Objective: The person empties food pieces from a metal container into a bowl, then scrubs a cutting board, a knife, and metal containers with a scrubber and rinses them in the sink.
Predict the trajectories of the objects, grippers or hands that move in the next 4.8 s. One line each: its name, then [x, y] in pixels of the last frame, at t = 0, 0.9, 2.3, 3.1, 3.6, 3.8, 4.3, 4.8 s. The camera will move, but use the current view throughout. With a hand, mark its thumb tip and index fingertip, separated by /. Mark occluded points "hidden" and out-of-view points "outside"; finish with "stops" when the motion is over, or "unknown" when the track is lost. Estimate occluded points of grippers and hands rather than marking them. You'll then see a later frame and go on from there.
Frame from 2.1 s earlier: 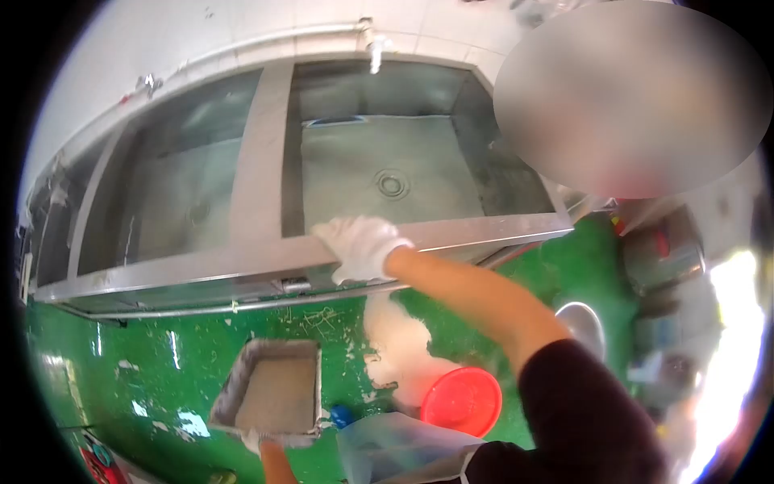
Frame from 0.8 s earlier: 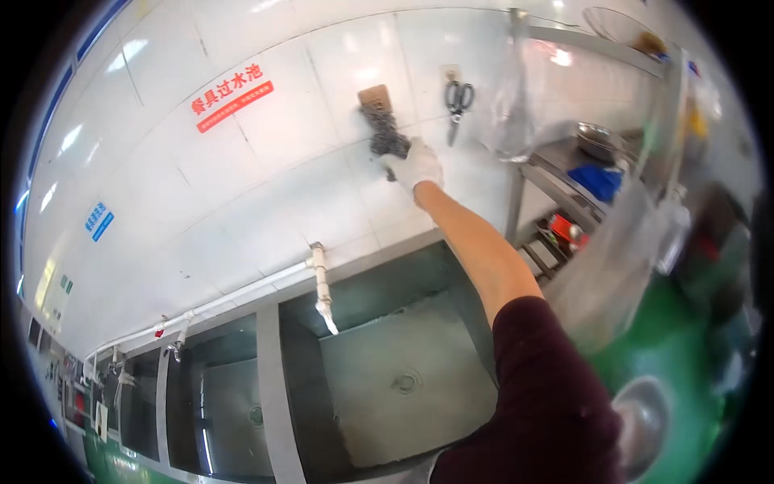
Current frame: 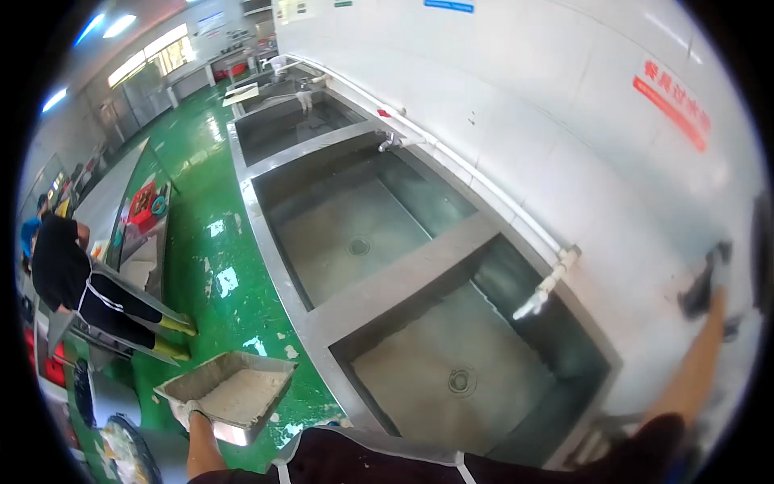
deep rectangular metal pan with batter residue: [230, 394] [267, 392] [180, 264] [176, 195] [177, 156] [173, 145] [173, 129] [184, 95]
steel wool scrubber: [699, 293] [682, 224] [306, 183] [266, 140] [252, 126] [244, 121] [247, 134] [247, 130]
left hand: [187, 401]/[166, 390] [204, 356]/[194, 348] [157, 269]/[157, 264] [159, 198]/[161, 194] [160, 158]/[161, 154] [155, 147]/[155, 144] [159, 133]/[159, 130] [169, 97]/[170, 94]
right hand: [715, 247]/[719, 247] [693, 193]/[701, 194] [296, 150]/[281, 161] [260, 120]/[258, 122] [248, 112]/[251, 111] [237, 110]/[243, 107] [243, 124]/[248, 118] [245, 123]/[250, 119]

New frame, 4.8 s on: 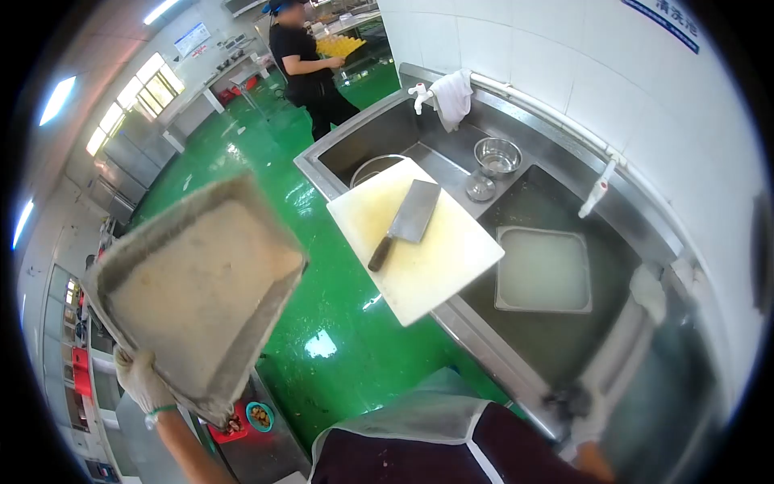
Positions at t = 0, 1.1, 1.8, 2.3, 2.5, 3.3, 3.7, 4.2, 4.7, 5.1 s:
deep rectangular metal pan with batter residue: [196, 293] [325, 113] [363, 118] [386, 99] [377, 101] [390, 104] [388, 99] stops
steel wool scrubber: [568, 401] hidden [394, 204] [389, 235] [369, 196] [401, 109] stops
round steel bowl of tofu pieces: [377, 171] [377, 171] [377, 171] [377, 171] [377, 171] [388, 200] [387, 189] [387, 187] [389, 181] [391, 181]
left hand: [145, 356]/[136, 336] [300, 103]/[299, 98] [358, 97]/[353, 98] [392, 87]/[398, 91] [379, 95]/[384, 100] [367, 183]/[365, 192] [361, 177]/[361, 181] [362, 175]/[364, 178] [367, 171]/[370, 176] [367, 172]/[370, 174]
right hand: [581, 405]/[588, 387] [490, 362]/[503, 376] [398, 202]/[416, 203] [385, 233]/[400, 241] [372, 193]/[387, 194] [412, 107]/[416, 94] [409, 101]/[413, 98] stops

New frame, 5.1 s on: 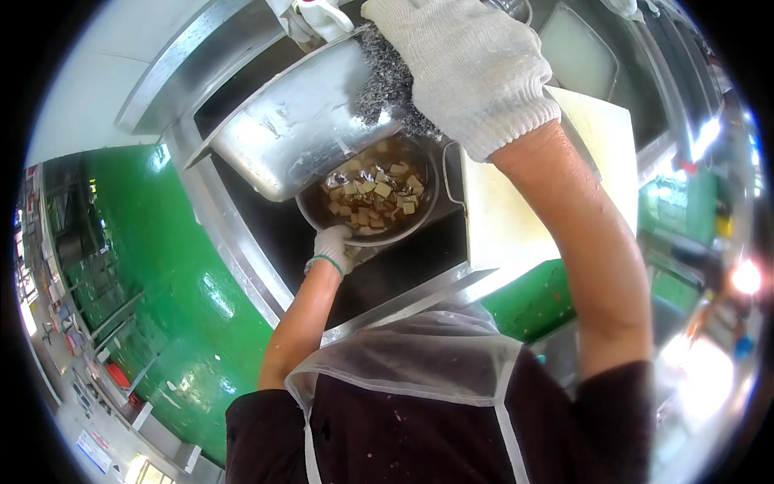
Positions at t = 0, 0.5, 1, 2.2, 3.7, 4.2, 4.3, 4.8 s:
deep rectangular metal pan with batter residue: [308, 116] [303, 123] [310, 104] [317, 92] [326, 115] [353, 110] stops
steel wool scrubber: [389, 82] [388, 89] [389, 73] [405, 70] [422, 89] [539, 182] [528, 189] [528, 189]
round steel bowl of tofu pieces: [368, 185] [362, 209] [325, 280] [275, 311] [289, 283] [290, 285] [291, 285] [296, 293]
left hand: [347, 228]/[348, 222] [329, 262]/[330, 259] [302, 380]/[305, 375] [262, 392]/[254, 377] [210, 314]/[209, 300] stops
right hand: [419, 36]/[416, 19] [435, 40]/[434, 28] [423, 35]/[412, 22] [431, 44]/[377, 6] [452, 68]/[385, 21] [572, 199]/[566, 155] [528, 227]/[512, 193] [404, 115]/[407, 115]

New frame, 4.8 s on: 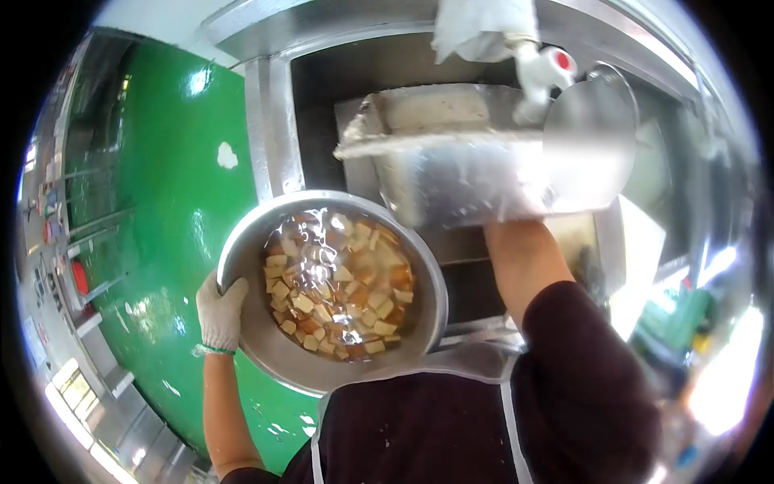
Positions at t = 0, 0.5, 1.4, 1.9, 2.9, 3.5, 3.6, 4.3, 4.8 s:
deep rectangular metal pan with batter residue: [472, 163] [472, 163] [472, 163] [472, 163] [472, 163] [472, 163] [472, 163] [444, 189] [468, 180]
round steel bowl of tofu pieces: [333, 292] [334, 299] [326, 304] [324, 315] [520, 483] outside outside hidden hidden
cleaver with dark handle: [608, 231] [608, 231] [608, 231] [608, 231] [608, 231] [608, 231] [608, 231] [608, 231] [613, 253]
left hand: [239, 281]/[239, 271] [240, 281]/[237, 277] [235, 287]/[237, 265] [235, 291]/[234, 268] [535, 476]/[542, 468] outside outside [505, 313]/[503, 295] [514, 328]/[517, 308]
right hand: [489, 159]/[489, 159] [481, 152]/[482, 150] [464, 332]/[469, 294] [403, 343]/[414, 326] outside outside outside [571, 418]/[577, 413] [601, 318]/[606, 313]

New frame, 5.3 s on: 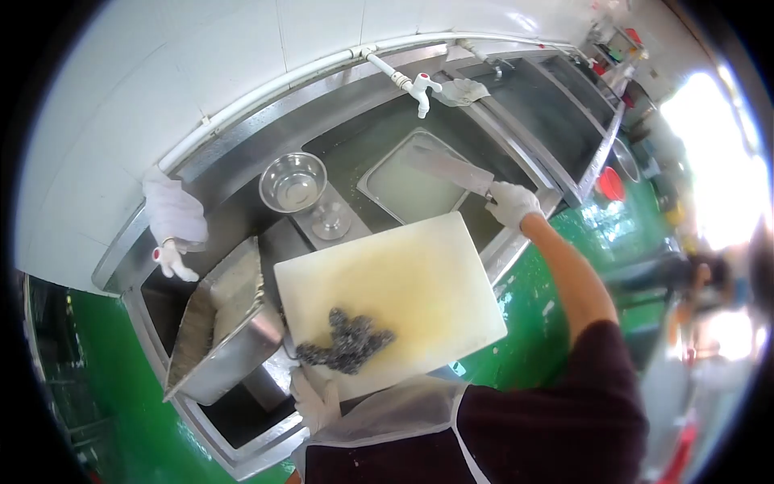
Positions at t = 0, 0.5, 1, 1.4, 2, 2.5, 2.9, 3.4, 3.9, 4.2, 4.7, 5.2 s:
deep rectangular metal pan with batter residue: [224, 324] [224, 324] [224, 324] [224, 324] [224, 324] [224, 324] [224, 324] [224, 324] [224, 324] [224, 324] [224, 324] [253, 336]
steel wool scrubber: [347, 341] [347, 336] [290, 366] [315, 335] [536, 373] [645, 425] [579, 394] [532, 395] [434, 347] [386, 316] [369, 309] [325, 328]
white cutting board with yellow stain: [389, 302] [389, 302] [388, 308] [412, 299] [559, 387] [605, 462] [608, 470] stops
cleaver with dark handle: [450, 171] [472, 181] [492, 191] [567, 308] [613, 424] outside outside hidden hidden hidden hidden hidden
white tap handle with red cap: [161, 255] [161, 255] [161, 255] [161, 255] [161, 255] [161, 255] [161, 255] [161, 255] [161, 255] [165, 242] [165, 252] [170, 237]
left hand: [326, 383]/[292, 365] [370, 346]/[310, 327] [303, 377]/[297, 364] [337, 329]/[340, 313] [543, 387]/[547, 369] [648, 434]/[647, 429] [595, 382]/[593, 385] [553, 411]/[538, 391] [214, 391]/[200, 370] [187, 253]/[179, 243] [156, 247]/[153, 240] [233, 369]/[232, 370]
right hand: [491, 207]/[494, 198] [451, 219]/[450, 220] [501, 243]/[492, 237] [503, 320]/[499, 312] [583, 450]/[586, 447] outside outside [534, 432]/[563, 390] [435, 375]/[432, 337] [402, 320]/[379, 308] [376, 317]/[357, 294] [316, 338]/[311, 334]

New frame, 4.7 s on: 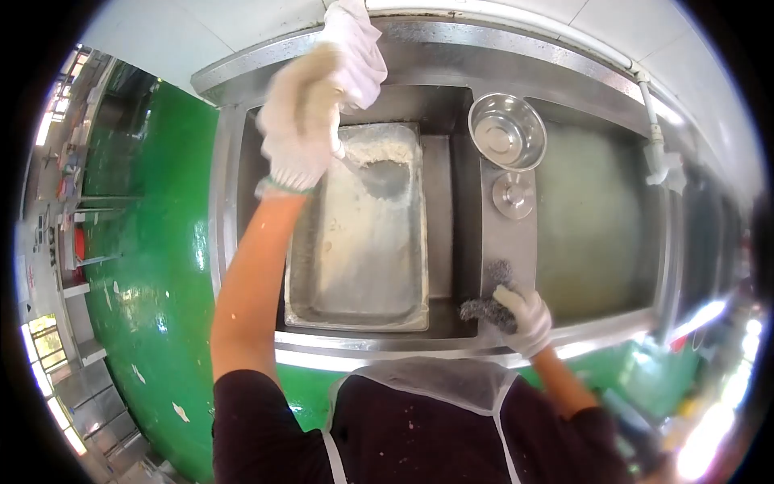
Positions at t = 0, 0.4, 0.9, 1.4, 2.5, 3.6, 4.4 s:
deep rectangular metal pan with batter residue: [359, 230] [356, 231] [356, 236] [368, 258] [351, 265] [603, 425] [669, 404]
steel wool scrubber: [491, 305] [425, 281] [408, 272] [422, 349] [420, 401] outside [647, 449]
white tap handle with red cap: [324, 99] [341, 86] [341, 86] [341, 86] [341, 86] [341, 86] hidden
left hand: [325, 92]/[321, 78] [303, 250]/[299, 248] [291, 257]/[289, 256] [269, 265]/[272, 260] [267, 284]/[267, 275] [553, 460]/[550, 450] [679, 384]/[676, 378]
right hand: [493, 320]/[502, 293] [417, 287]/[411, 275] [397, 297]/[408, 282] [405, 369]/[423, 340] [412, 413]/[427, 395] outside [643, 448]/[650, 448]

